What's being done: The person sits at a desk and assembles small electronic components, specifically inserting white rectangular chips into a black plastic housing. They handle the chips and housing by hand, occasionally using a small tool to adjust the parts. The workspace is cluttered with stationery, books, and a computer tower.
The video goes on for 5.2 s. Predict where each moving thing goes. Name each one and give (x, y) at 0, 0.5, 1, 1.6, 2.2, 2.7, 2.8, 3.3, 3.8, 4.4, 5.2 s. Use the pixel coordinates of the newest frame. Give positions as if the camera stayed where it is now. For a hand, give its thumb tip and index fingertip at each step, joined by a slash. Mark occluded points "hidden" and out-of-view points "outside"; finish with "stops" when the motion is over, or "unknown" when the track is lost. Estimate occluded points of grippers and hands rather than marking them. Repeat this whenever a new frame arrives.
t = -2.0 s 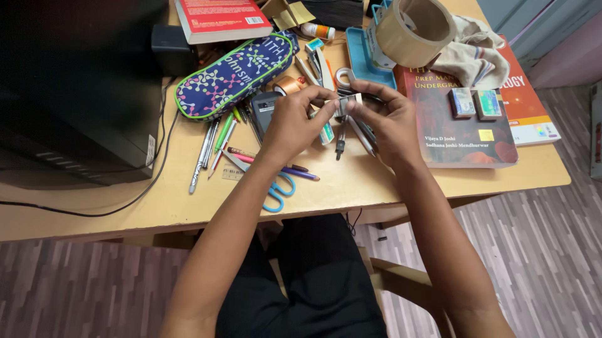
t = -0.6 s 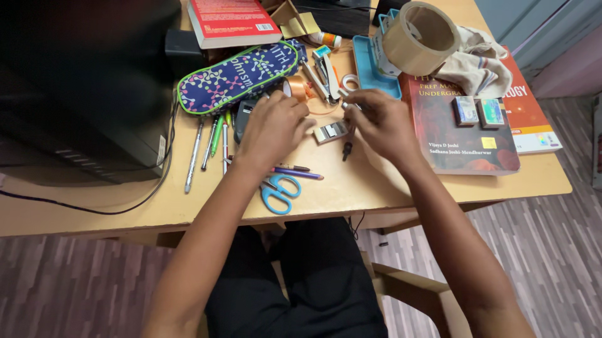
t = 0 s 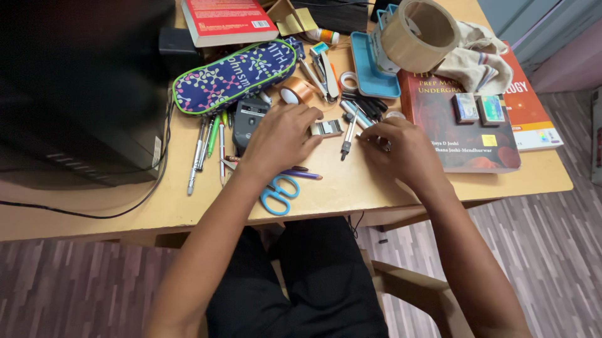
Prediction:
left hand: (319, 140)/(317, 120) (320, 137)/(315, 119) (318, 138)/(319, 119) (318, 141)/(303, 121) (313, 136)/(314, 125) (314, 138)/(309, 125) (315, 137)/(310, 123) (314, 135)/(318, 121) stops
right hand: (367, 147)/(365, 136) (361, 109)/(356, 98) (335, 131)/(330, 116) (336, 133)/(325, 118) (336, 133)/(325, 118) (341, 136)/(325, 122) (339, 136)/(326, 122) (336, 129)/(330, 118) stops

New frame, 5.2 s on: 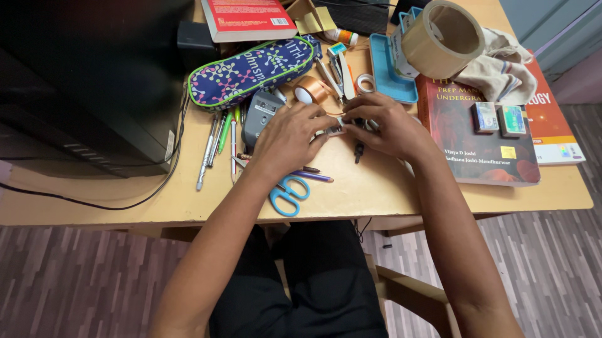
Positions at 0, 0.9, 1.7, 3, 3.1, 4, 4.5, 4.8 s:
left hand: (328, 139)/(334, 123) (335, 137)/(331, 118) (330, 137)/(333, 118) (323, 113)/(317, 105) (322, 113)/(314, 105) (321, 124)/(314, 115) (308, 113)/(306, 106) (307, 125)/(303, 113)
right hand: (347, 131)/(345, 120) (347, 129)/(345, 121) (347, 131)/(343, 122) (347, 140)/(343, 117) (345, 140)/(344, 116) (343, 146)/(332, 124) (336, 135)/(323, 125) (333, 134)/(327, 127)

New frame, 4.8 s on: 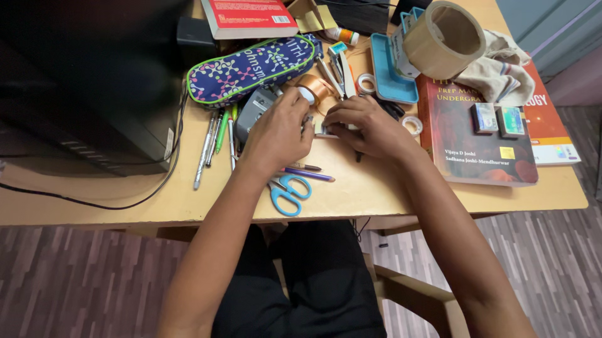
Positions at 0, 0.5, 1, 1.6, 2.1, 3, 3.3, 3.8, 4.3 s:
small white cardboard staple tray: (328, 130) (328, 131) (330, 131) (332, 133) (335, 127) (335, 113) (336, 115) (345, 114) (341, 118)
left hand: (309, 123)/(305, 111) (313, 127)/(310, 108) (326, 141)/(321, 124) (325, 141)/(329, 123) (322, 136)/(330, 114) (322, 119)/(324, 96) (326, 121)/(323, 98) (332, 157)/(330, 130) (329, 152)/(325, 131)
right hand: (335, 133)/(329, 125) (339, 136)/(335, 128) (347, 135)/(338, 126) (353, 137)/(341, 124) (349, 143)/(344, 118) (355, 120)/(349, 106) (349, 131)/(345, 109) (356, 127)/(354, 105) (353, 144)/(343, 125)

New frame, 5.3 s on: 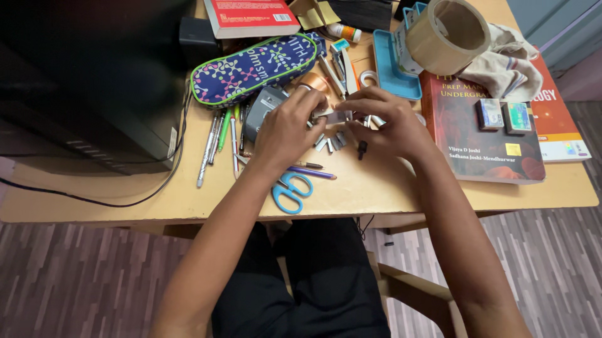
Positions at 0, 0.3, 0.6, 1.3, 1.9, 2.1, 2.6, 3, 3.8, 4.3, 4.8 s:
small white cardboard staple tray: (335, 116) (332, 119) (332, 115) (341, 104) (339, 110) stops
left hand: (325, 121)/(320, 101) (321, 122)/(324, 108) (323, 120)/(325, 104) (330, 127)/(330, 121) (326, 133)/(325, 125) (327, 139)/(330, 126) (332, 134)/(326, 124) (334, 148)/(330, 129) (334, 122)/(322, 110) (335, 116)/(332, 97) (331, 107)/(331, 93)
right hand: (350, 129)/(339, 106) (353, 119)/(347, 112) (355, 116)/(350, 111) (360, 104)/(359, 96) (350, 133)/(348, 122) (358, 130)/(356, 118) (354, 144)/(346, 134) (354, 125)/(350, 113) (342, 114)/(340, 113) (346, 110)/(341, 111) (349, 108)/(342, 99)

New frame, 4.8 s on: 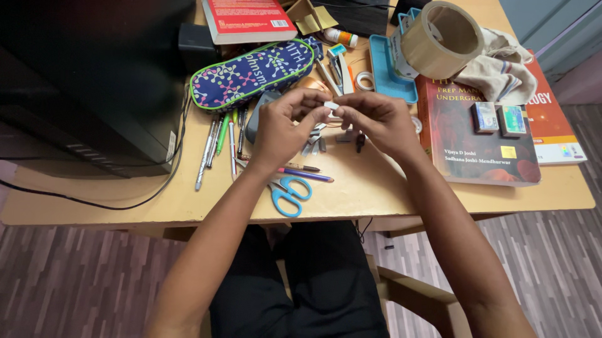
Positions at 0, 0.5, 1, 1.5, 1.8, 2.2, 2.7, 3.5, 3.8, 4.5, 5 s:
silver staple strip: (331, 106) (332, 94) (330, 79) (329, 92) (327, 91) (329, 98) (329, 112) hidden hidden hidden hidden
left hand: (327, 111)/(327, 97) (323, 95)/(328, 88) (319, 82)/(324, 76) (323, 91)/(328, 83) (319, 90)/(323, 70) (322, 98)/(321, 77) (314, 118)/(312, 112) (311, 126)/(311, 114) (310, 127)/(309, 117) (311, 122)/(312, 112) (303, 113)/(308, 108)
right hand: (345, 111)/(338, 103) (345, 99)/(341, 89) (341, 84)/(339, 76) (339, 100)/(339, 92) (336, 103)/(337, 94) (334, 108)/(336, 96) (336, 119)/(334, 108) (332, 124)/(331, 115) (336, 126)/(337, 113) (333, 129)/(336, 114) (338, 131)/(333, 117)

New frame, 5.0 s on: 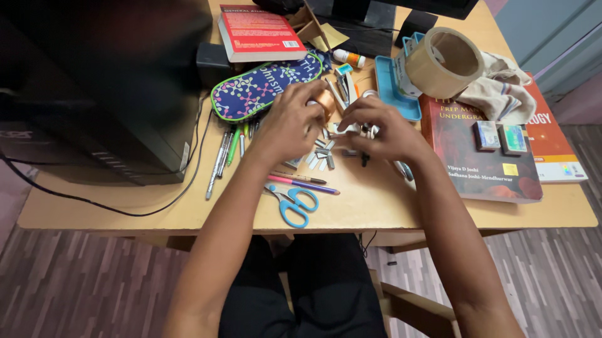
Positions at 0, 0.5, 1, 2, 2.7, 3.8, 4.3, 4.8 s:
silver staple strip: hidden (324, 164) (337, 128) (335, 122) (337, 115) (337, 126) stops
left hand: (313, 126)/(318, 122) (316, 150)/(316, 142) (318, 149)/(317, 140) (331, 126)/(336, 107) (333, 118)/(334, 108) (328, 132)/(328, 125) (327, 132)/(328, 126) (332, 147)/(321, 140)
right hand: (346, 143)/(342, 130) (339, 173)/(327, 167) (343, 131)/(341, 123) (348, 123)/(342, 117) (345, 123)/(341, 112) (350, 130)/(343, 122) (347, 129)/(343, 119) (350, 123)/(349, 117)

